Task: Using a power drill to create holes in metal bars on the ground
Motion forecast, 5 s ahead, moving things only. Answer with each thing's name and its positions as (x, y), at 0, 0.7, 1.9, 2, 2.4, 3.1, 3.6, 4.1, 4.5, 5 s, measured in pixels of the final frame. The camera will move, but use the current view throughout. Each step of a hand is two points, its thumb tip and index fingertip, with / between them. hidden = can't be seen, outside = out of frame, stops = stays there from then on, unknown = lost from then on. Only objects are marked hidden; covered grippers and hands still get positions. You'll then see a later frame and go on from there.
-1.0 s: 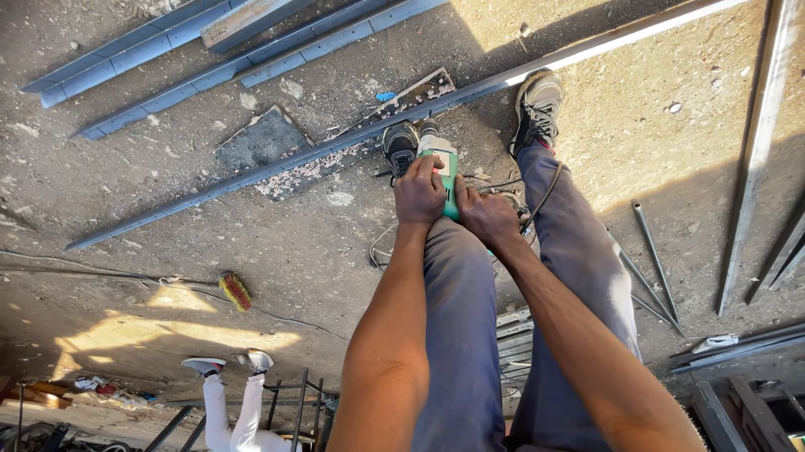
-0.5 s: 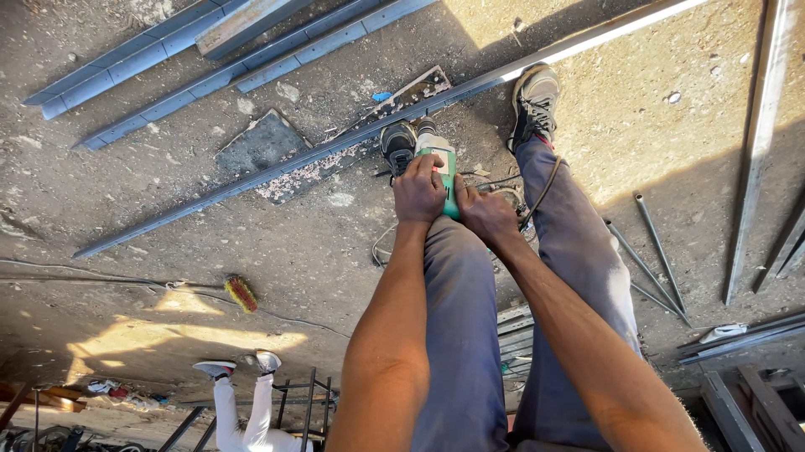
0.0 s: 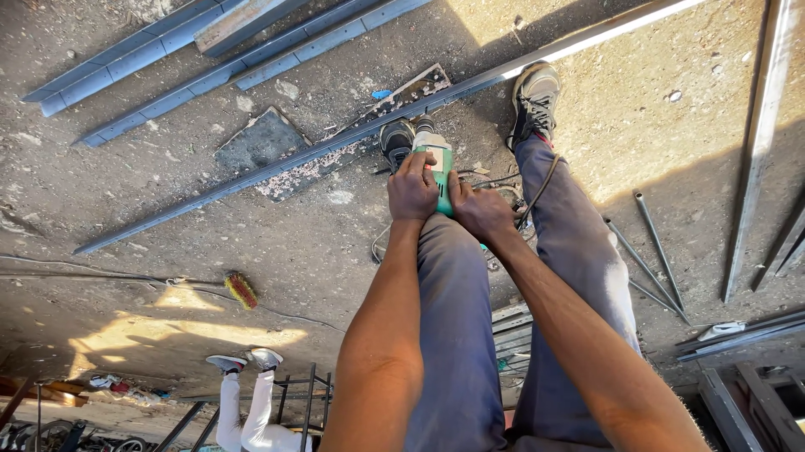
green power drill: (435, 169) (436, 170) (442, 165) (438, 166) (443, 165) (440, 166) (443, 161) (449, 210) (425, 240) (417, 216)
left hand: (425, 168)/(434, 164) (426, 167)/(434, 164) (429, 163)/(436, 157) (432, 162)/(437, 156) (434, 165)/(440, 159) (427, 166)/(435, 160) (421, 165)/(429, 159) (427, 204)/(424, 192) (418, 218)/(420, 212) (421, 201)/(426, 202)
right hand: (464, 201)/(454, 172) (468, 201)/(455, 170) (472, 196)/(459, 168) (474, 198)/(458, 168) (476, 199)/(463, 168) (471, 197)/(460, 174) (473, 186)/(457, 170) (475, 260)/(473, 216) (445, 279)/(447, 238) (440, 260)/(440, 220)

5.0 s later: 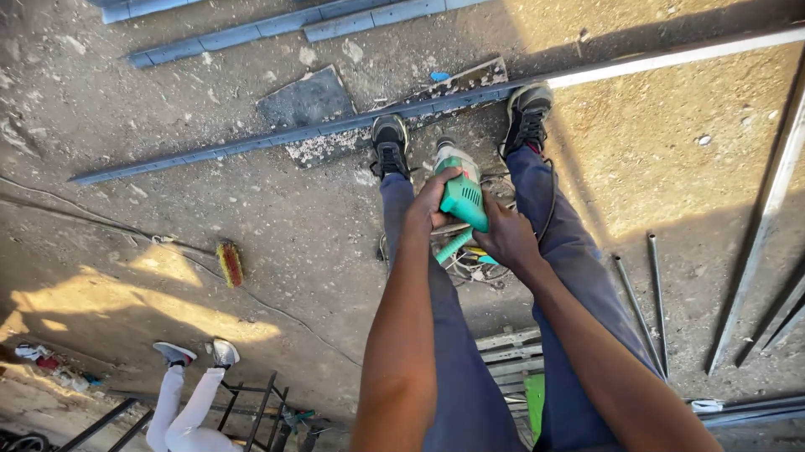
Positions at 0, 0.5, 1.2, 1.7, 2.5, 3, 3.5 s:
green power drill: (460, 188) (461, 169) (462, 165) (460, 166) (459, 165) (455, 156) (445, 163)
left hand: (468, 172)/(468, 182) (467, 148)/(445, 154) (470, 143)/(445, 149) (470, 144)/(451, 149) (468, 142)/(449, 148) (456, 139)/(434, 128) (444, 153)/(429, 148)
right hand: (477, 235)/(484, 194) (467, 208)/(482, 172) (468, 204)/(484, 166) (469, 206)/(482, 167) (465, 205)/(481, 169) (457, 203)/(473, 165) (457, 207)/(462, 170)

